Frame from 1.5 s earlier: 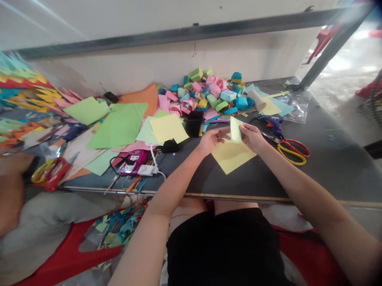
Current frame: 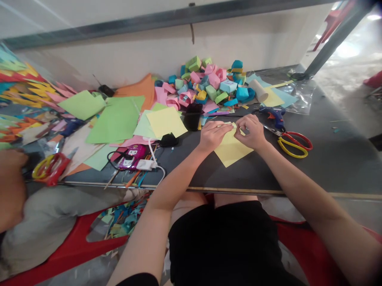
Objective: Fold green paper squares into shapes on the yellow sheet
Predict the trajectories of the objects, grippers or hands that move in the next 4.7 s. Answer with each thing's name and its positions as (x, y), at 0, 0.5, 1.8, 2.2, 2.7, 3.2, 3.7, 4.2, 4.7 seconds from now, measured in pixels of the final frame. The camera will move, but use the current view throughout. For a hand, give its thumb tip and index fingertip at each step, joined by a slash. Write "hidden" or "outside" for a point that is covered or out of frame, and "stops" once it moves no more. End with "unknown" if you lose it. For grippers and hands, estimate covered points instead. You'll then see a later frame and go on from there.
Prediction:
light green paper square: (234, 126) (232, 124) (227, 130) (224, 131) (226, 127) (226, 127) (225, 123) (221, 130) (220, 129)
left hand: (228, 128)/(232, 128) (223, 125)/(226, 124) (220, 121)/(222, 118) (221, 120)/(220, 115) (228, 140)/(225, 116) (227, 142)/(224, 115) (224, 132)/(222, 116) (216, 120)/(221, 119) (218, 119)/(215, 128)
right hand: (238, 131)/(245, 131) (241, 129)/(248, 127) (225, 132)/(234, 137) (223, 131)/(232, 135) (229, 128)/(228, 127) (236, 127)/(230, 127) (235, 128)/(234, 131) (231, 128)/(231, 128) (228, 137)/(228, 120)

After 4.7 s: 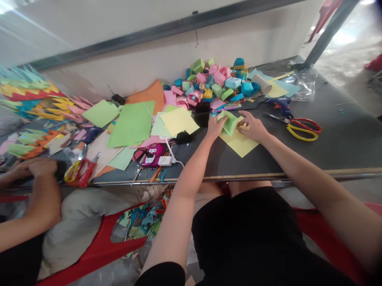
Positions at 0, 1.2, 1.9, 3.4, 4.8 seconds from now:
light green paper square: (230, 122) (228, 121) (225, 124) (223, 111) (233, 123)
left hand: (228, 113)/(224, 123) (221, 112)/(231, 116) (218, 107)/(229, 114) unknown
right hand: (238, 129)/(236, 113) (232, 132)/(232, 127) (235, 132)/(232, 127) (238, 124)/(234, 119) (240, 136)/(241, 136)

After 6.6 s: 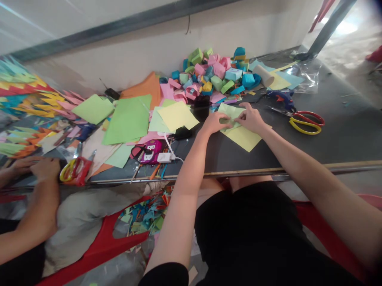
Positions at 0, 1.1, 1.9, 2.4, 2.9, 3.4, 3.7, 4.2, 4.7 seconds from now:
light green paper square: (231, 116) (230, 117) (235, 120) (238, 115) (244, 120) (243, 121) (243, 119) (241, 116) (238, 116)
yellow paper sheet: (247, 135) (247, 135) (249, 134) (245, 134) (229, 137) stops
left hand: (232, 126)/(230, 121) (226, 132)/(230, 123) (227, 132)/(232, 121) (231, 125)/(233, 120) (233, 125)/(232, 123) (233, 134)/(233, 121) (235, 131)/(233, 119) (236, 130)/(233, 116) (234, 130)/(236, 126)
right hand: (235, 120)/(237, 106) (235, 118)/(233, 117) (242, 137)/(236, 127) (248, 130)/(244, 129) (242, 140)/(234, 135) (247, 139)/(243, 133) (249, 133)/(243, 131) (250, 127)/(246, 130) (242, 122)/(239, 117)

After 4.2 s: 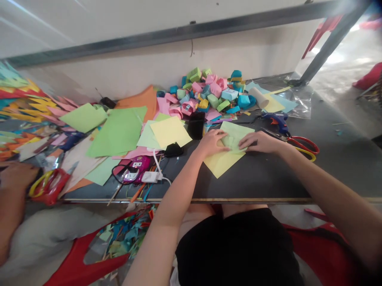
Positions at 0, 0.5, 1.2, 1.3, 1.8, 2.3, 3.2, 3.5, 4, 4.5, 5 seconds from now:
left hand: (230, 149)/(228, 135) (228, 150)/(230, 146) (230, 144)/(233, 142) (230, 145)/(233, 143) (227, 148)/(230, 143) (226, 149)/(230, 145) (227, 153)/(231, 152) (226, 156)/(229, 153) (226, 158)/(226, 151) (223, 148)/(224, 151) (226, 148)/(223, 148)
right hand: (244, 149)/(240, 151) (236, 142)/(234, 136) (236, 142)/(233, 138) (236, 143)/(233, 138) (245, 141)/(241, 145) (234, 146)/(230, 137) (234, 145)/(228, 140) (234, 145)/(228, 140) (228, 145)/(229, 140) (227, 149)/(229, 140) (226, 150)/(228, 140)

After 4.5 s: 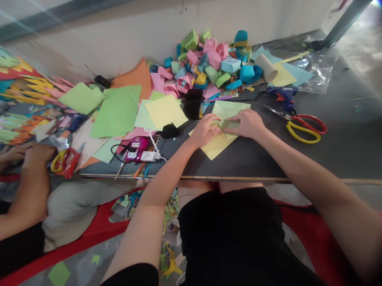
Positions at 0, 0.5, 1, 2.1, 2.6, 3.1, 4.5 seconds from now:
left hand: (219, 128)/(222, 132) (222, 128)/(221, 128) (215, 119)/(216, 112) (229, 126)/(231, 121) (227, 125)/(229, 117) (227, 126)/(228, 117) (225, 121)/(227, 117)
right hand: (225, 129)/(228, 120) (223, 130)/(227, 120) (223, 130)/(227, 119) (246, 136)/(234, 122) (246, 128)/(244, 129) (242, 125)/(242, 125) (232, 117)/(230, 116)

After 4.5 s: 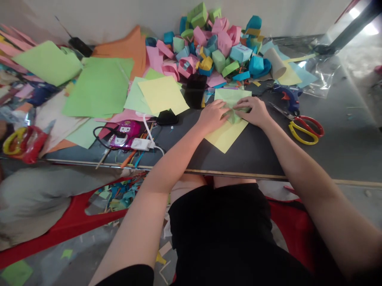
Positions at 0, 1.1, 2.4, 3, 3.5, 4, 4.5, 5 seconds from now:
left hand: (228, 115)/(230, 110) (228, 118)/(235, 121) (229, 117)/(231, 113) (227, 120)/(233, 121) (226, 121)/(232, 123) (225, 129)/(233, 125) (226, 129)/(232, 126) (228, 129)/(232, 126)
right hand: (236, 111)/(233, 110) (234, 108)/(233, 107) (234, 109)/(234, 109) (234, 110)/(234, 109) (234, 109)/(235, 110) (239, 105)/(241, 94) (243, 108)/(267, 78) (234, 115)/(254, 77)

